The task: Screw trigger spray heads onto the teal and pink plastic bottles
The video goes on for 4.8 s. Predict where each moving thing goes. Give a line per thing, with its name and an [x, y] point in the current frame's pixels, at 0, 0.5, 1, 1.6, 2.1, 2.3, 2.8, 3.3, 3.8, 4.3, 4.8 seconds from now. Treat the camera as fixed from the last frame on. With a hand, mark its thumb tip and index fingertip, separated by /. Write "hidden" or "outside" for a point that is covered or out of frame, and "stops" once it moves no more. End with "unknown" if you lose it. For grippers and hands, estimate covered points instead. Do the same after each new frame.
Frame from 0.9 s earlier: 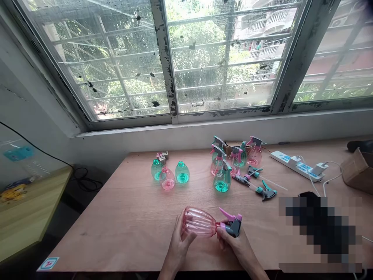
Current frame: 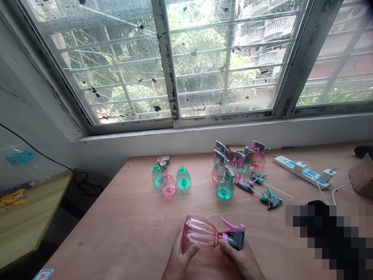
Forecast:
pink and grey trigger spray head: [235, 237] [235, 237] [235, 238] [238, 235] [238, 236] [236, 239] [238, 239] [258, 240] [344, 232] [315, 229] [319, 231]
left hand: [196, 245]/[188, 217] [196, 245]/[186, 217] [197, 244]/[188, 217] [198, 245]/[189, 216] [200, 248]/[187, 216] [198, 249]/[191, 218] [202, 250]/[190, 217] [199, 237]/[186, 213] [199, 239]/[186, 213] [204, 247]/[189, 214] [204, 247]/[190, 215]
right hand: [221, 238]/[222, 237] [220, 238]/[220, 236] [219, 237]/[220, 235] [222, 235]/[223, 234] [222, 236]/[223, 233] [221, 239]/[222, 236] [222, 239]/[224, 238] [251, 233]/[242, 230] [330, 230]/[335, 233] [304, 229]/[323, 238] [304, 233]/[321, 238]

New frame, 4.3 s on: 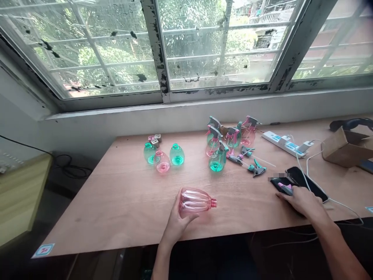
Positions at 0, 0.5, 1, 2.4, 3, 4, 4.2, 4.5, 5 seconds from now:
pink ribbed plastic bottle: [196, 201] [197, 201] [197, 201] [197, 200] [196, 199] [186, 195] [185, 194] [187, 194] [196, 198]
pink and grey trigger spray head: [286, 188] [288, 190] [290, 190] [294, 204] [250, 195] [242, 199] [242, 199] [239, 198] [227, 204]
left hand: [197, 212]/[182, 187] [198, 212]/[184, 188] [197, 211]/[183, 187] [198, 210]/[183, 186] [196, 209]/[182, 187] [186, 202]/[175, 188] [185, 201]/[175, 189] [188, 202]/[175, 187] [197, 209]/[182, 186]
right hand: [277, 189]/[289, 194] [277, 192]/[288, 194] [278, 191]/[290, 194] [286, 200]/[291, 205] [249, 188]/[235, 189] [240, 190]/[233, 196] [241, 191]/[233, 196] [238, 191]/[230, 197] [215, 208]/[217, 201]

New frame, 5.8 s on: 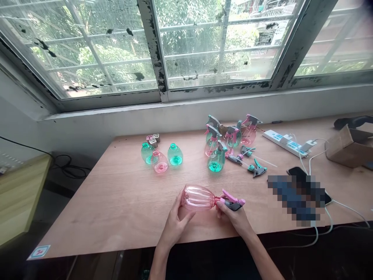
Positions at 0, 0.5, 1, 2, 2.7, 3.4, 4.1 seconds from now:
pink ribbed plastic bottle: [199, 198] [197, 202] [196, 203] [194, 204] [197, 201] [196, 202] [195, 203]
pink and grey trigger spray head: [232, 202] [230, 204] [229, 206] [227, 208] [230, 204] [228, 205] [225, 207]
left hand: [193, 210]/[183, 189] [195, 216]/[181, 190] [196, 219]/[179, 190] [195, 217]/[180, 190] [197, 221]/[181, 190] [192, 216]/[182, 192] [193, 216]/[180, 191]
right hand: [217, 202]/[219, 201] [215, 207]/[216, 205] [214, 208]/[213, 204] [212, 211]/[212, 205] [216, 204]/[214, 203] [214, 207]/[212, 203] [211, 210]/[210, 203]

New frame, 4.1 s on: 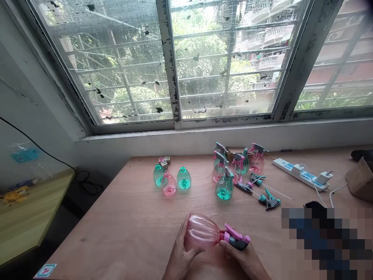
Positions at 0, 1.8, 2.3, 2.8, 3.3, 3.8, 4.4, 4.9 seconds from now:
right hand: [221, 241]/[221, 233] [227, 235]/[227, 234] [228, 237]/[227, 234] [227, 237]/[227, 235] [225, 235]/[223, 231] [222, 240]/[219, 232] [226, 235]/[223, 229] [227, 235]/[222, 230]

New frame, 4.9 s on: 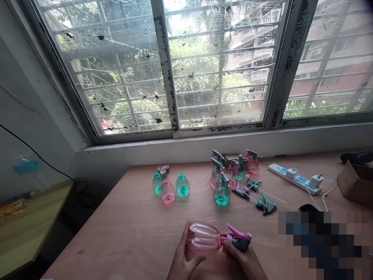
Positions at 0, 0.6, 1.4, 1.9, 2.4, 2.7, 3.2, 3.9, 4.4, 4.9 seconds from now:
pink and grey trigger spray head: [239, 240] [237, 243] [238, 243] [235, 247] [238, 241] [238, 241] [238, 241] [237, 246] [236, 244] [239, 242]
right hand: [225, 240]/[221, 236] [224, 242]/[221, 237] [224, 243]/[222, 235] [221, 248]/[220, 242] [224, 241]/[221, 238] [224, 240]/[222, 243] [224, 242]/[221, 234] [222, 247]/[221, 240] [223, 247]/[220, 240] [225, 243]/[222, 232]

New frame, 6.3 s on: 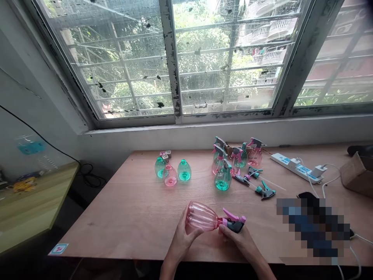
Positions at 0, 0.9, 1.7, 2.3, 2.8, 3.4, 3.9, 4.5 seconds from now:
right hand: [221, 223]/[219, 212] [220, 225]/[217, 216] [219, 226]/[217, 220] [222, 221]/[219, 215] [221, 223]/[219, 217] [219, 227]/[218, 222] [220, 226]/[217, 219] [220, 224]/[218, 218]

